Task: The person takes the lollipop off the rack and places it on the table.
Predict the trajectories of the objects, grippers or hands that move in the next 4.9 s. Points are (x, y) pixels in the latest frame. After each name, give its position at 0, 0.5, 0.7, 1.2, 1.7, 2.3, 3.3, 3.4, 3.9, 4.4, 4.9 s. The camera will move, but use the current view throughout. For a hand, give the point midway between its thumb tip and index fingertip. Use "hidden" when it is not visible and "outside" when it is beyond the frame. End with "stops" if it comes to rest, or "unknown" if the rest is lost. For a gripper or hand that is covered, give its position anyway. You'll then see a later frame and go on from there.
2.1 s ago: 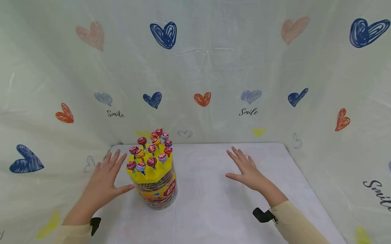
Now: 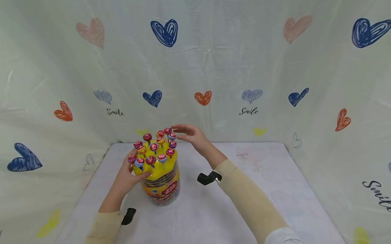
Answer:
red lollipop with red stick: (168, 131) (169, 133) (169, 133) (170, 129) (186, 125) (195, 145) (195, 170) (196, 171) (198, 175) stops
right hand: (172, 131) (169, 132) (169, 132) (169, 128) (184, 124) (193, 144) (193, 170) (193, 172) (194, 176) stops

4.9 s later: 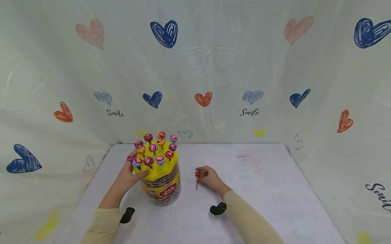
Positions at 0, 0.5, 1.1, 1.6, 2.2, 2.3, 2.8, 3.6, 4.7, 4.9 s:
blue lollipop with yellow stick: (173, 139) (173, 139) (173, 139) (173, 139) (172, 139) (172, 139) (173, 137) (189, 146) (201, 164) (202, 167)
right hand: (194, 177) (192, 162) (182, 148) (174, 141) (170, 141) (170, 140) (171, 138) (187, 145) (198, 165) (200, 167)

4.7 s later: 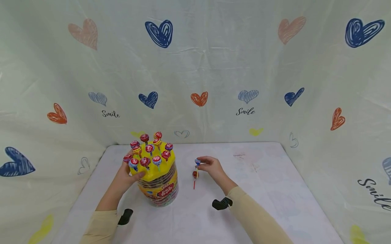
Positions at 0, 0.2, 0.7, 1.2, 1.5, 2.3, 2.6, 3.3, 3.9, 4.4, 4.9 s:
blue lollipop with yellow stick: (198, 164) (199, 166) (201, 174) stops
right hand: (195, 164) (197, 167) (198, 174) (199, 176) (198, 176) (198, 176) (199, 176) (198, 177) (198, 177) (197, 177) (189, 162)

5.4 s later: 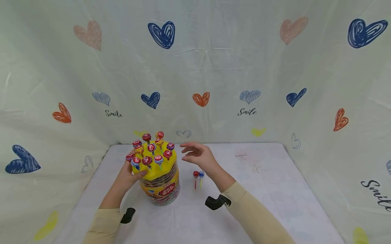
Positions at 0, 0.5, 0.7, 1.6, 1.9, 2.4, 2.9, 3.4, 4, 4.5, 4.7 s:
purple lollipop: (170, 146) (170, 147) (170, 147) (179, 143) (188, 146) (197, 154) (204, 163) (208, 172) stops
right hand: (179, 153) (169, 154) (169, 154) (177, 146) (185, 148) (195, 157) (202, 166) (205, 174) (204, 178) stops

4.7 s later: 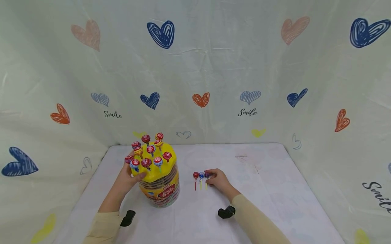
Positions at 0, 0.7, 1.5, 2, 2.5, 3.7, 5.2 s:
red lollipop with yellow stick: (167, 157) (167, 157) (167, 157) (167, 157) (166, 156) (195, 157) (215, 176)
right hand: (203, 179) (205, 173) (184, 161) (169, 158) (164, 156) (194, 157) (213, 175)

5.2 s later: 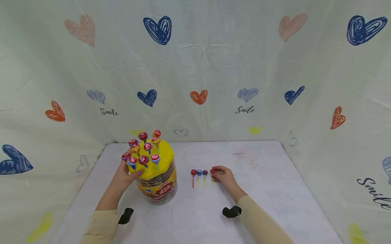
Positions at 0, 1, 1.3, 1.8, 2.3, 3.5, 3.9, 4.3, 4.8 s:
blue and pink lollipop: (155, 159) (155, 159) (155, 159) (155, 159) (155, 159) (154, 160) (154, 159) (162, 153) (181, 155)
right hand: (211, 173) (207, 174) (207, 174) (203, 163) (187, 159) (152, 163) (152, 161) (161, 154) (180, 157)

